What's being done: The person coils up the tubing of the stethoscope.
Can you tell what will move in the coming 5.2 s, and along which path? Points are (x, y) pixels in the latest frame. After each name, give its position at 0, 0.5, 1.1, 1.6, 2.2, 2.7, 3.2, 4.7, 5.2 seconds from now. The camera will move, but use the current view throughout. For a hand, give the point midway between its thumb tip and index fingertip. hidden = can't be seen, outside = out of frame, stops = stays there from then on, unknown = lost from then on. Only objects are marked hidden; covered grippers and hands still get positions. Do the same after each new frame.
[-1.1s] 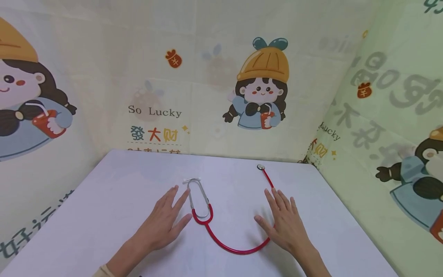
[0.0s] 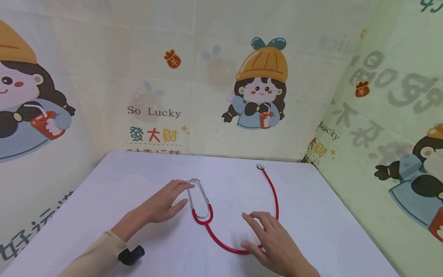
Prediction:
left hand: (189, 198) (192, 197) (195, 200) (195, 201) (196, 202) (196, 201) (197, 200) (189, 211) (187, 216)
right hand: (241, 232) (238, 241) (234, 249) (232, 255) (230, 258) (230, 265) (231, 273) (242, 271) (242, 260)

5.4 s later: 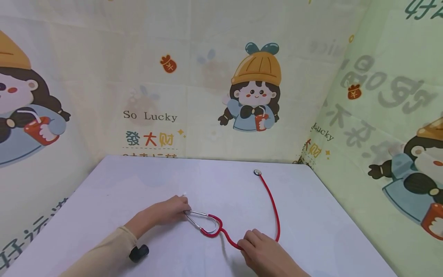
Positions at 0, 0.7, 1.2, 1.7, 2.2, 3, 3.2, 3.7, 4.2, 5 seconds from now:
red stethoscope: (227, 236) (227, 229) (227, 226) (229, 229) (229, 236) (231, 238) (231, 238) (232, 238) (233, 234) (235, 215)
left hand: (186, 221) (193, 225) (196, 231) (201, 236) (207, 243) (211, 246) (213, 245) (213, 245) (214, 242) (218, 225)
right hand: (241, 256) (237, 238) (234, 231) (231, 225) (227, 227) (227, 222) (226, 223) (226, 225) (225, 229) (230, 229)

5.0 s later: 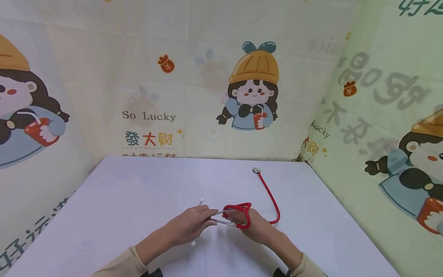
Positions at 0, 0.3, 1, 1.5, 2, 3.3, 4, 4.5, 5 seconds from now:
red stethoscope: (233, 212) (234, 210) (232, 207) (226, 208) (225, 212) (227, 227) (231, 231) (230, 225) (230, 219)
left hand: (217, 223) (216, 220) (215, 216) (210, 217) (208, 220) (211, 236) (215, 243) (217, 235) (217, 227)
right hand: (228, 227) (228, 225) (225, 231) (223, 237) (229, 238) (231, 221) (230, 217) (234, 220) (233, 228)

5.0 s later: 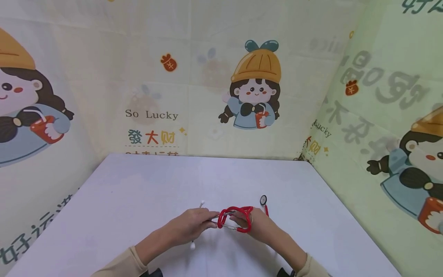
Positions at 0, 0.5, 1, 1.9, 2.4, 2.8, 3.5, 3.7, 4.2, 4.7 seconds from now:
red stethoscope: (231, 217) (226, 215) (220, 207) (220, 215) (218, 220) (220, 231) (225, 235) (226, 235) (228, 230) (228, 222)
left hand: (218, 224) (215, 219) (207, 208) (208, 218) (208, 227) (210, 232) (213, 242) (214, 242) (217, 236) (219, 227)
right hand: (234, 226) (226, 228) (224, 233) (233, 238) (227, 236) (224, 232) (227, 224) (229, 222) (232, 219) (235, 220)

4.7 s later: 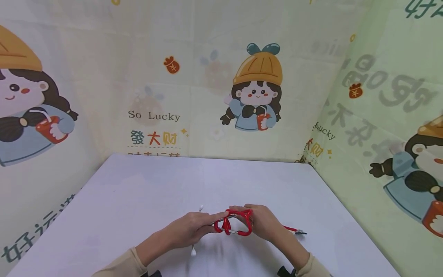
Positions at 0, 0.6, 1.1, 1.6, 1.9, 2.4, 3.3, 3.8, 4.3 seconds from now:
red stethoscope: (229, 222) (228, 211) (225, 206) (221, 202) (219, 202) (217, 207) (219, 223) (225, 231) (228, 233)
left hand: (220, 228) (221, 215) (218, 210) (213, 206) (211, 206) (209, 210) (211, 227) (213, 236) (218, 239)
right hand: (236, 221) (234, 223) (233, 229) (232, 235) (231, 234) (228, 244) (230, 223) (233, 212) (233, 216)

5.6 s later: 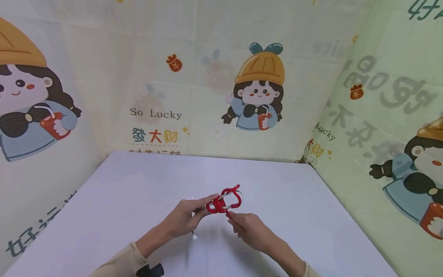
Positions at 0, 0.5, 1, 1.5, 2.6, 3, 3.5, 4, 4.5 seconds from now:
red stethoscope: (221, 203) (219, 208) (219, 211) (221, 210) (225, 208) (226, 210) (228, 211) (226, 212) (221, 212)
left hand: (214, 209) (211, 210) (212, 211) (214, 211) (217, 211) (218, 213) (221, 215) (219, 218) (214, 216)
right hand: (226, 227) (223, 233) (224, 244) (225, 242) (230, 223) (231, 222) (236, 220) (238, 219) (240, 212)

